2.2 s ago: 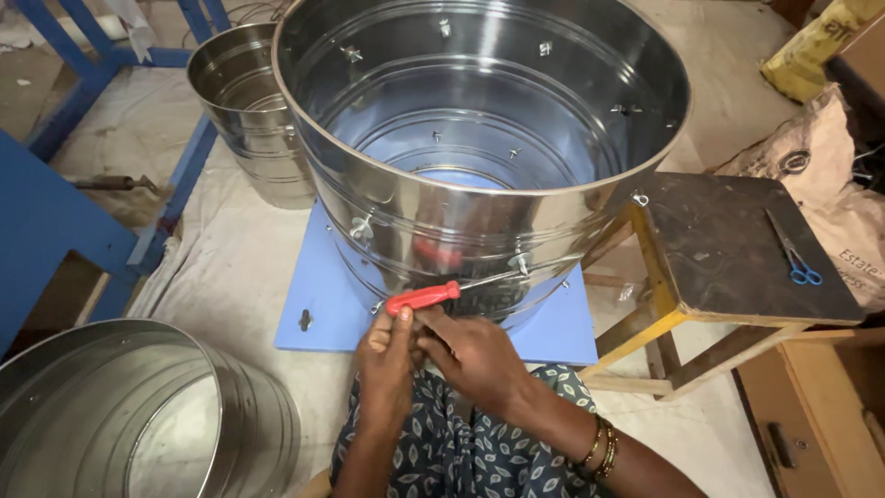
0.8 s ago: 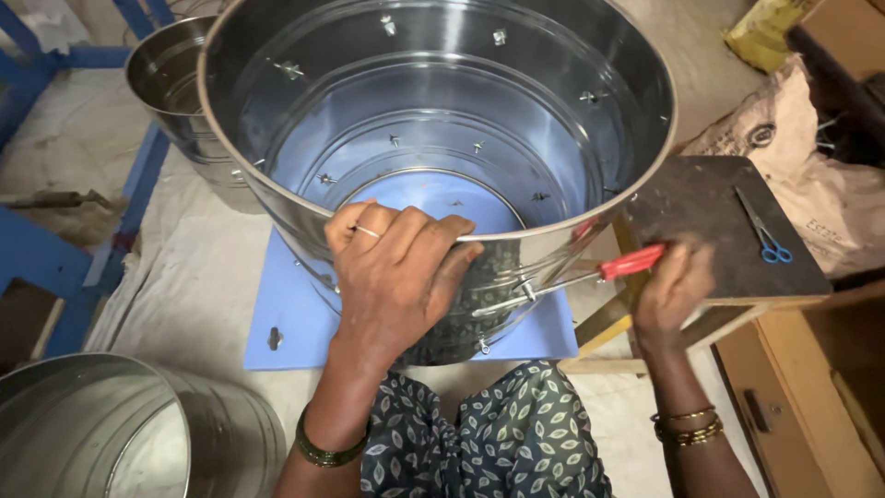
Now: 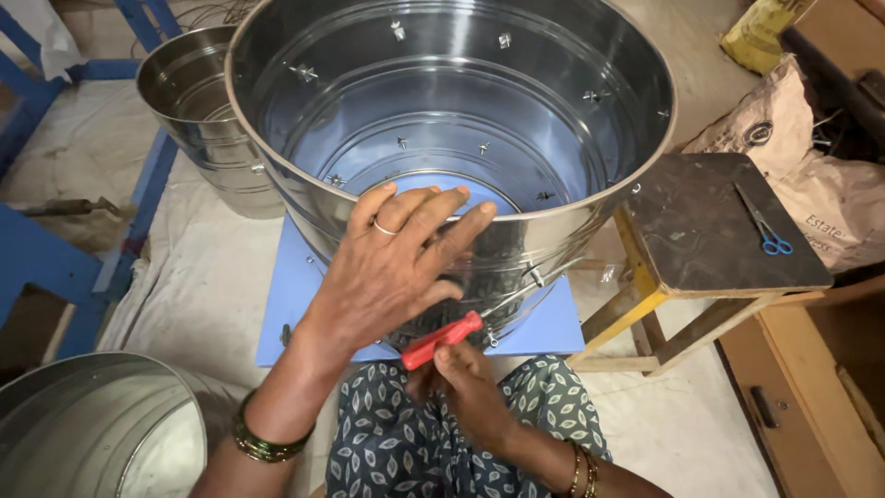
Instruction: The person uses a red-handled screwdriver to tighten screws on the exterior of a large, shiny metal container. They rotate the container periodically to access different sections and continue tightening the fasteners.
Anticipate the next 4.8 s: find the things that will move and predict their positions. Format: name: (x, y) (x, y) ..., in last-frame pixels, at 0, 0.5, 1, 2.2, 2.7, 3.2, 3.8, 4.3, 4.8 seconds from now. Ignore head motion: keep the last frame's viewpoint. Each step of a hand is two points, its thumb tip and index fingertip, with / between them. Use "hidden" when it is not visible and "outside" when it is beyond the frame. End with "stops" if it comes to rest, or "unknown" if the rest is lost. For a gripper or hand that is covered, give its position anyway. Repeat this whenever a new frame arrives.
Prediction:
red-handled screwdriver: (487, 314) (485, 305) hidden (587, 248) (821, 167) (814, 198) (636, 242) (588, 251) (582, 282)
large shiny steel drum with bolts: (448, 163) (448, 163) (448, 163) (451, 162) (448, 149) (435, 142) (437, 165) stops
left hand: (461, 297)/(485, 208) (485, 304)/(481, 215) (450, 254)/(454, 191) (484, 236)/(468, 205) (625, 193)/(606, 196) (534, 189)/(486, 208) (474, 193)/(421, 226) (471, 195)/(420, 228) (443, 331)/(433, 310)
right hand: (444, 348)/(417, 360) (429, 384)/(401, 389) (433, 319)/(415, 307) (642, 183)/(634, 160) (761, 131)/(741, 113) outside/(825, 163) (745, 125)/(733, 126) (639, 159)/(628, 160) (641, 267)/(635, 278)

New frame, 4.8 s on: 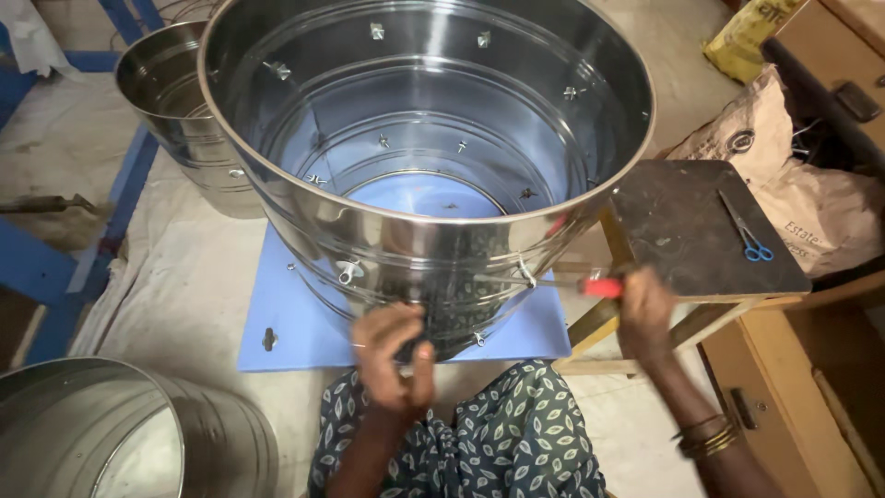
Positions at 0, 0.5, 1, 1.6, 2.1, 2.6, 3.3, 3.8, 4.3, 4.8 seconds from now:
red-handled screwdriver: (570, 285) (471, 329) (515, 305) (564, 279) (476, 327) (485, 243) (601, 243) (541, 294) (509, 308) (503, 327)
left hand: (429, 334)/(419, 312) (433, 357)/(432, 337) (467, 335)/(432, 268) (497, 359)/(497, 339) (442, 356)/(444, 340) (450, 322)/(429, 269) (465, 360)/(466, 339) (518, 348)/(510, 321) (518, 330)/(519, 322) (510, 350)/(514, 337)
right hand: (628, 271)/(622, 282) (450, 360)/(455, 351) (500, 264)/(501, 245) (601, 291)/(606, 275) (446, 385)/(448, 366) (469, 273)/(445, 238) (662, 225)/(687, 199) (554, 328)/(559, 296) (538, 329)/(535, 311) (535, 296)/(505, 275)

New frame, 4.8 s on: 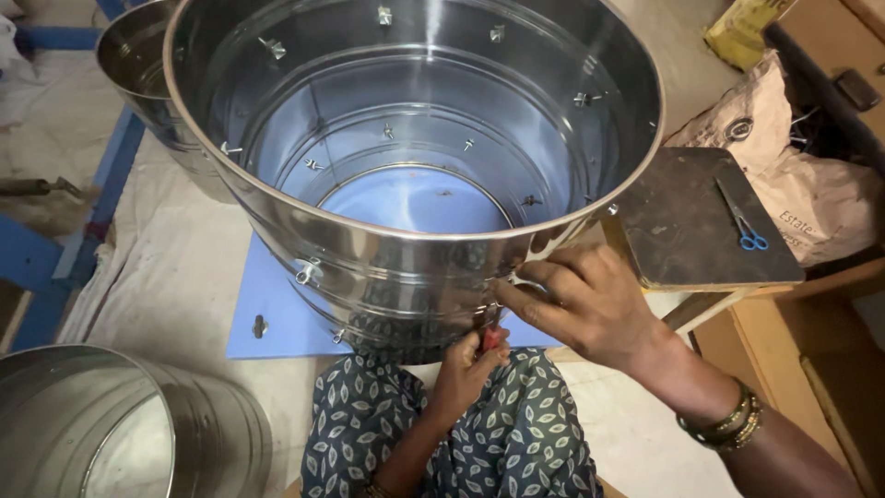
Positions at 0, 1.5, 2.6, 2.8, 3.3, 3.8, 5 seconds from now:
red-handled screwdriver: (492, 326) (577, 219) (602, 243) (584, 271) (525, 323) (465, 340) (458, 396)
left hand: (500, 350)/(504, 336) (597, 251)/(596, 166) (373, 280)/(308, 231) (368, 287)/(306, 238) (359, 284)/(316, 236) (369, 288)/(320, 231) (637, 203)/(579, 210)
right hand: (525, 305)/(494, 285) (533, 319)/(535, 302) (587, 251)/(561, 242) (588, 265)/(606, 235) (527, 323)/(527, 323) (442, 352)/(429, 366) (461, 415)/(466, 415)

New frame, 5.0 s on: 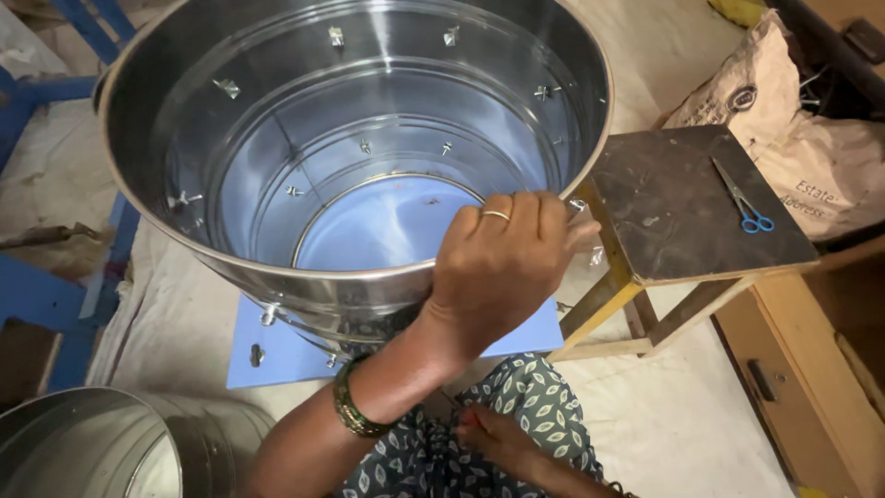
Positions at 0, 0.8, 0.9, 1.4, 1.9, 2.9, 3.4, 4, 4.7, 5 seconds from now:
red-handled screwdriver: (459, 409) (666, 343) (679, 313) (618, 294) (559, 272) (410, 329) (469, 288) (519, 313) (431, 323) (404, 307)
left hand: (591, 221)/(531, 231) (371, 245)/(308, 274) (369, 243)/(307, 273) (367, 247)/(305, 275) (332, 312)/(302, 289) (337, 366)/(325, 341) (318, 384)/(288, 329) (469, 380)/(473, 357) (383, 362)/(380, 343) (333, 325)/(302, 296)
right hand: (462, 430)/(468, 428) (696, 375)/(674, 335) (726, 347)/(702, 303) (694, 315)/(628, 265) (592, 281)/(565, 257) (376, 413)/(370, 388) (486, 216)/(489, 201) (543, 340)/(538, 322) (490, 318)/(466, 304) (494, 309)/(485, 290)

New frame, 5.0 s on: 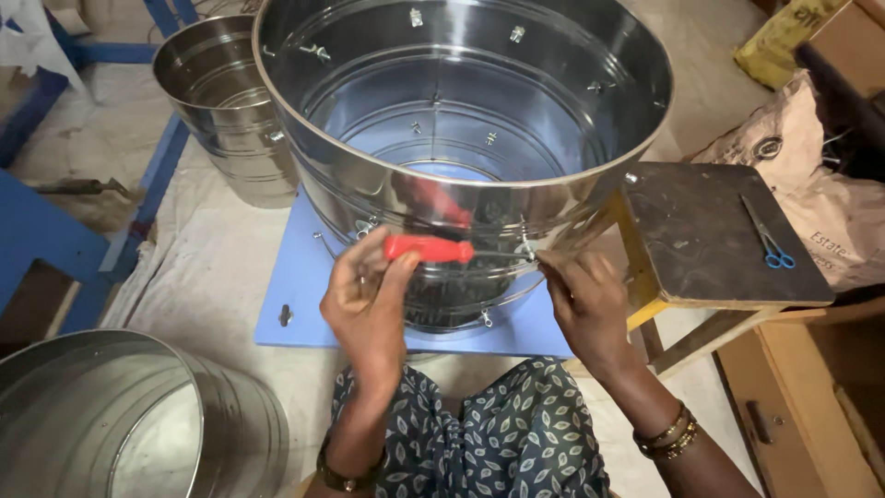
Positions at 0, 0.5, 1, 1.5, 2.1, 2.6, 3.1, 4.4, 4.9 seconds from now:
red-handled screwdriver: (473, 253) (508, 206) (595, 239) (587, 278) (562, 285) (514, 307) (485, 313) (468, 399) (506, 429)
large shiny steel drum with bolts: (456, 142) (456, 142) (453, 150) (448, 149) (448, 149) (441, 148) (437, 148) (426, 143) (453, 156)
left hand: (411, 260)/(386, 233) (497, 200)/(473, 134) (478, 228)/(462, 193) (421, 227)/(390, 184) (426, 230)/(394, 187) (429, 230)/(392, 192) (428, 231)/(392, 194) (670, 168)/(621, 167) (518, 209)/(476, 201)
right hand: (544, 272)/(540, 251) (497, 228)/(489, 154) (643, 197)/(651, 193) (642, 269)/(636, 272) (567, 293)/(572, 292) (513, 323)/(489, 326) (487, 323)/(457, 327) (474, 421)/(478, 414) (543, 443)/(525, 421)

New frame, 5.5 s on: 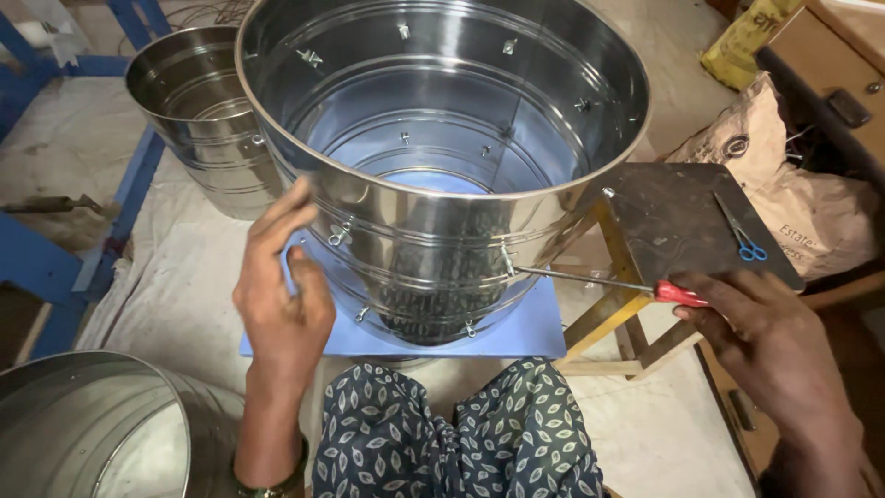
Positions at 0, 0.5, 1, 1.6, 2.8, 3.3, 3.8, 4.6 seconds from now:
red-handled screwdriver: (643, 288) (541, 280) (464, 299) (540, 243) (498, 226) (532, 278) (493, 292) (564, 219)
left hand: (298, 241)/(305, 202) (433, 328)/(428, 301) (424, 332)/(415, 302) (498, 276)/(503, 240) (470, 258)/(447, 208) (407, 304)/(400, 287) (477, 325)/(481, 313) (561, 242)/(559, 189)
right hand: (688, 317)/(683, 279) (565, 302)/(563, 279) (443, 331)/(447, 330) (570, 223)/(580, 196) (483, 250)/(473, 225) (593, 278)/(598, 265) (505, 329)/(504, 307) (453, 355)/(465, 308)

